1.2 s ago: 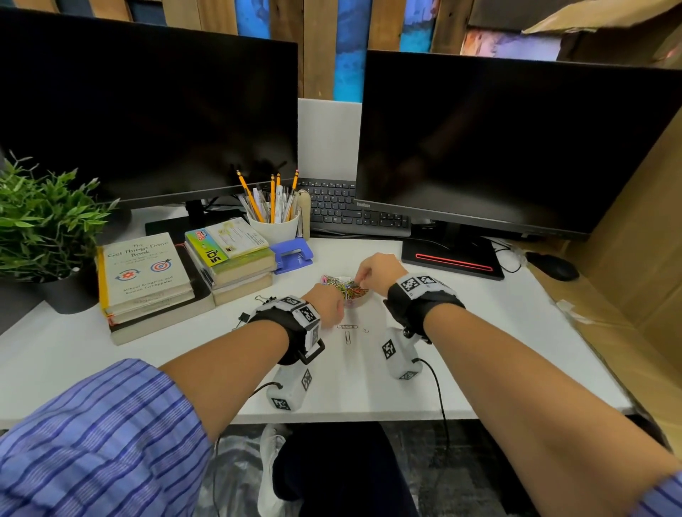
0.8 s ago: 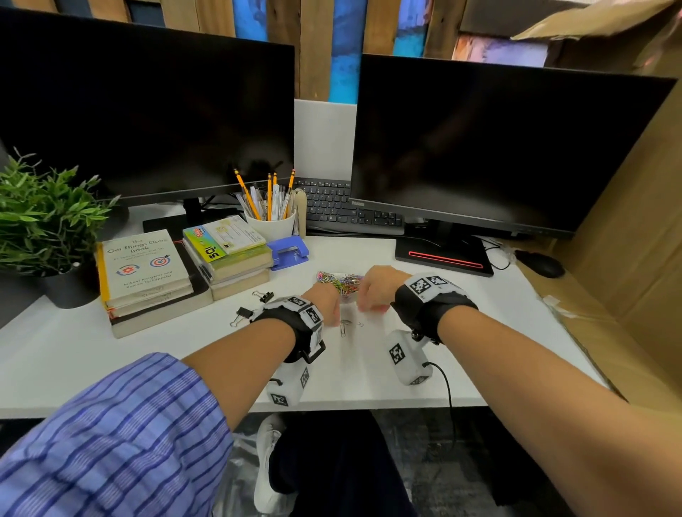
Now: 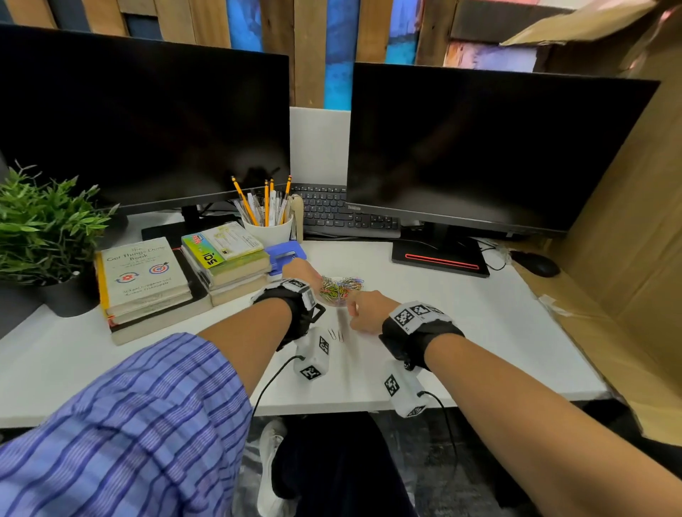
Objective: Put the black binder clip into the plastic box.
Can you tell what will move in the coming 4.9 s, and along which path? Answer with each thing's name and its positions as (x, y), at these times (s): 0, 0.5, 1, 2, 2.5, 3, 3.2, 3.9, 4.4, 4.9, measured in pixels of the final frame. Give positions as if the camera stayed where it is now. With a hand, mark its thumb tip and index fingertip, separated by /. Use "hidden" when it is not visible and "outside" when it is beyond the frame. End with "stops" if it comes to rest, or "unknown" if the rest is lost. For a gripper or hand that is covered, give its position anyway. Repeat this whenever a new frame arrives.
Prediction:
bunch of black binder clips: (248, 313) (248, 313) (248, 313) (248, 313) (248, 313) (248, 313) (248, 313) (248, 313) (272, 317) (278, 318)
round clear plastic box of colored paper clips: (340, 290) (340, 290) (340, 290) (340, 290) (340, 290) (338, 299) stops
left hand: (311, 279)/(302, 277) (319, 280)/(319, 282) (335, 327)/(336, 323) (332, 313)/(333, 318) (324, 280)/(322, 275) (313, 292)/(314, 286) (306, 293)/(306, 285) (254, 338)/(237, 312) (277, 339)/(271, 301) (286, 336)/(278, 302)
right hand: (356, 322)/(354, 318) (333, 336)/(352, 331) (343, 332)/(349, 330) (350, 285)/(344, 287) (355, 281)/(344, 271) (361, 292)/(354, 279) (364, 290)/(358, 279) (283, 326)/(279, 311) (312, 331)/(310, 317) (305, 317)/(306, 310)

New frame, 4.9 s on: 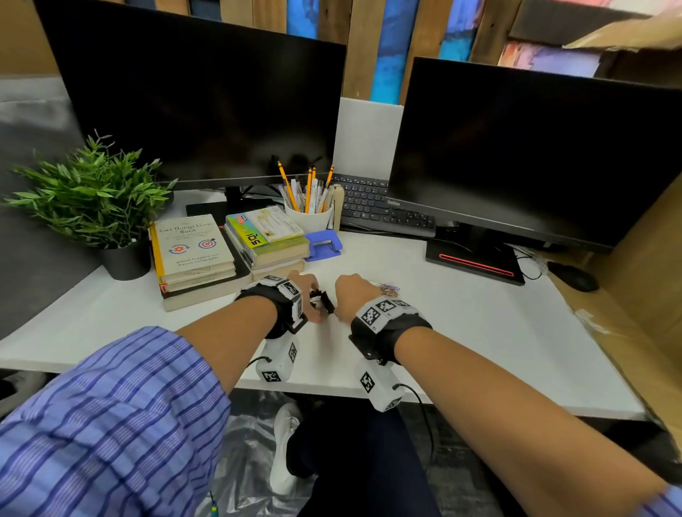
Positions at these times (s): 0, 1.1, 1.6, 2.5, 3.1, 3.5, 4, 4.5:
bunch of black binder clips: (322, 302) (310, 302) (311, 294) (313, 286) (375, 258) (375, 276) stops
left hand: (322, 321)/(315, 288) (309, 321)/(302, 302) (308, 309)/(303, 287) (314, 305)/(313, 298) (373, 273)/(369, 271) (369, 282)/(365, 277) (363, 268)/(373, 264) (360, 270)/(365, 262)
right hand: (341, 304)/(342, 297) (324, 327)/(318, 313) (312, 316)/(308, 304) (317, 294)/(314, 292) (375, 270)/(374, 268) (375, 272)/(376, 268) (391, 277)/(383, 273) (398, 290)/(399, 286)

